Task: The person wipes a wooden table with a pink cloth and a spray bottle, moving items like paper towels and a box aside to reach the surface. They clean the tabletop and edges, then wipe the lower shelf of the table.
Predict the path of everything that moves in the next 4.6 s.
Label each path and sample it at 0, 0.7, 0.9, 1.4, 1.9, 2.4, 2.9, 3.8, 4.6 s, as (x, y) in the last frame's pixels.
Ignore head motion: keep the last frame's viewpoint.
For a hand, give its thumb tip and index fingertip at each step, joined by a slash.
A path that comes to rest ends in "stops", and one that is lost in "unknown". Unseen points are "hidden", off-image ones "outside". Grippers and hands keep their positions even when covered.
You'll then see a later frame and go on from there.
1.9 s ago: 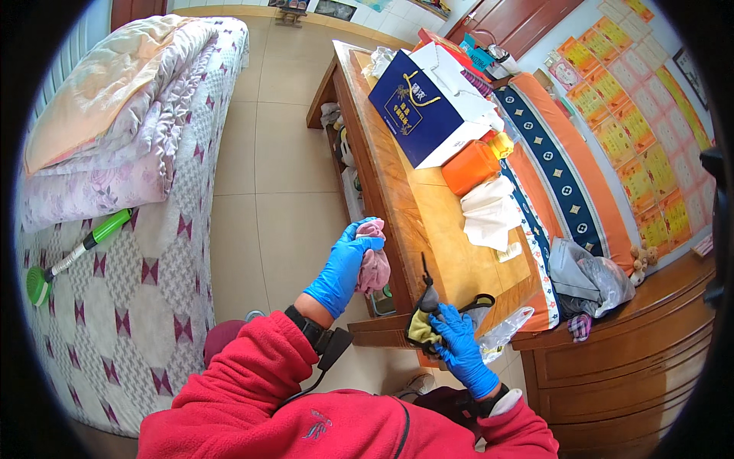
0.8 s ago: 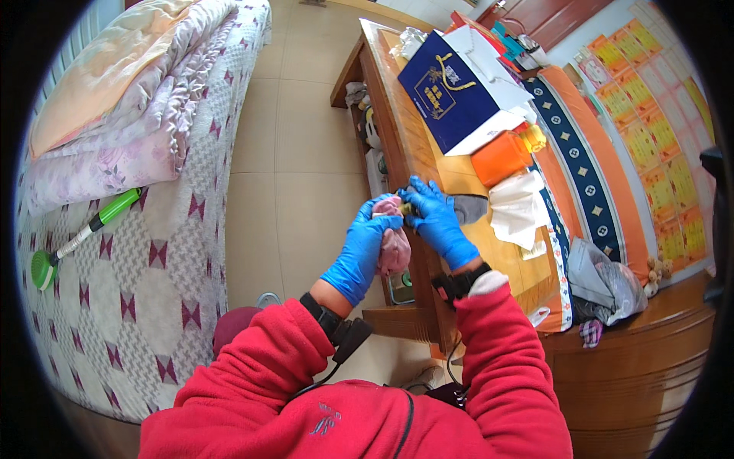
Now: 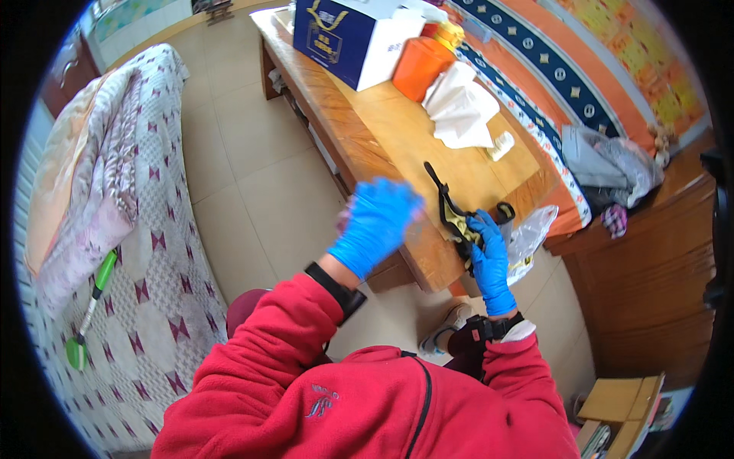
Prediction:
pink cloth: (347, 213) (395, 204) (433, 266) (384, 221) (349, 210) (385, 227) (384, 232) (359, 202) (325, 201)
yellow and gray cloth with black trim: (462, 227) (460, 217) (482, 212) (428, 224) (393, 164) (393, 167) (382, 180) (342, 158) (316, 156)
left hand: (407, 205)/(408, 196) (401, 200)/(404, 191) (423, 254)/(430, 245) (386, 218)/(390, 207) (341, 176)/(342, 167) (394, 192)/(380, 161) (389, 196)/(399, 175) (350, 170)/(355, 153) (318, 173)/(329, 166)
right hand: (470, 243)/(471, 221) (464, 227)/(475, 210) (487, 214)/(491, 199) (424, 255)/(422, 232) (390, 181)/(378, 159) (405, 165)/(396, 141) (422, 201)/(420, 162) (456, 216)/(458, 192) (427, 217)/(437, 189)

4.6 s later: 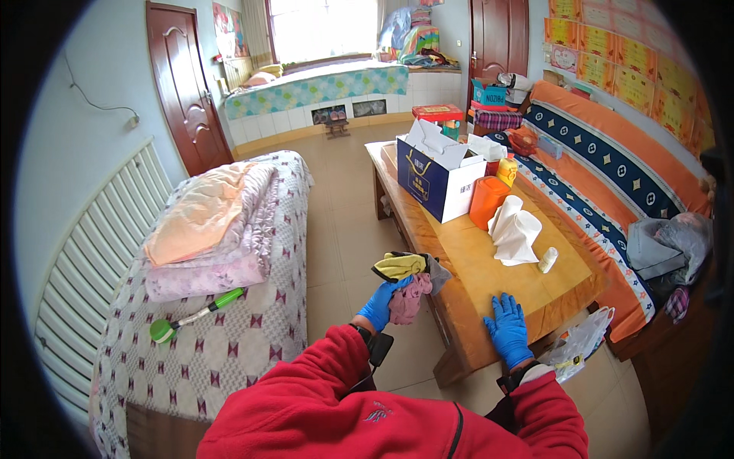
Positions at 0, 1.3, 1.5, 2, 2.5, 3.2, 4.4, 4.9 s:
pink cloth: (408, 298) (446, 298) (450, 313) (367, 252) (411, 235) (403, 214) (397, 213) (406, 303)
yellow and gray cloth with black trim: (406, 267) (469, 267) (488, 286) (480, 288) (493, 291) stops
left hand: (406, 278)/(414, 276) (460, 281)/(469, 273) (476, 308)/(489, 298) (360, 235)/(368, 235) (418, 239)/(408, 220) (408, 219)/(405, 213) (397, 207)/(397, 209) (411, 286)/(416, 285)
right hand: (485, 320)/(496, 299) (496, 309)/(512, 273) (481, 300)/(491, 266) (481, 294)/(485, 271) (488, 298)/(501, 274) stops

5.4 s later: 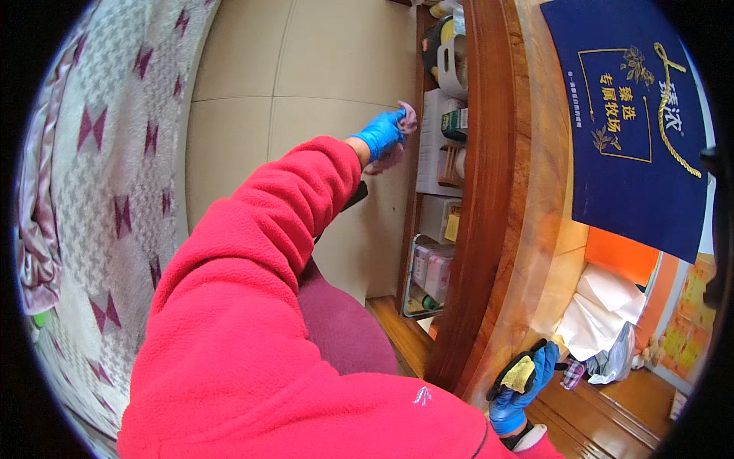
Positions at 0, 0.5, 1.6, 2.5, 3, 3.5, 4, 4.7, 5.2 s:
pink cloth: (396, 142) (413, 175) (385, 216) (610, 201) (582, 94) (543, 288) (529, 311) stops
yellow and gray cloth with black trim: (518, 373) (516, 378) (514, 373) (561, 353) (577, 167) (462, 140) (514, 161) (496, 145) (469, 65)
left hand: (407, 132)/(412, 125) (418, 180)/(418, 181) (403, 197)/(399, 205) (584, 213)/(633, 154) (502, 23)/(570, 56) (427, 73)/(441, 66) (487, 189)/(503, 138) (461, 161)/(489, 117) (463, 93)/(491, 62)
right hand: (509, 382)/(541, 351) (506, 388)/(535, 358) (506, 386)/(536, 352) (566, 360)/(584, 332) (625, 215)/(639, 112) (546, 275)/(563, 226) (527, 309)/(544, 272) stops

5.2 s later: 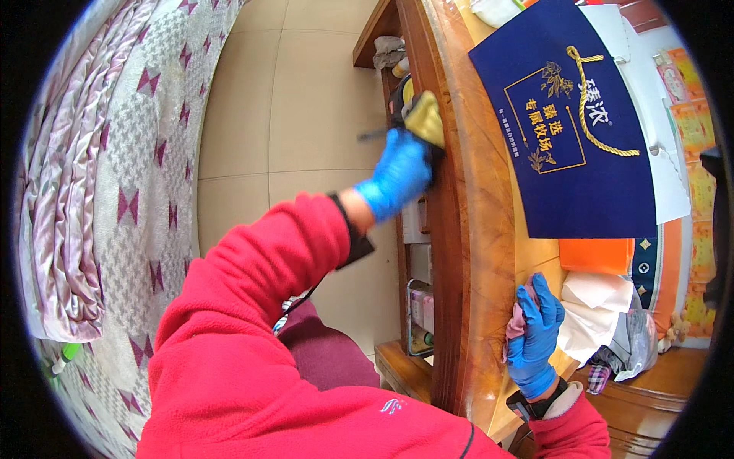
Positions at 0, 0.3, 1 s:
yellow and gray cloth with black trim: (423, 124) (437, 293) (442, 247)
left hand: (422, 150)/(441, 117) (408, 293)/(440, 287) (434, 274)/(448, 259)

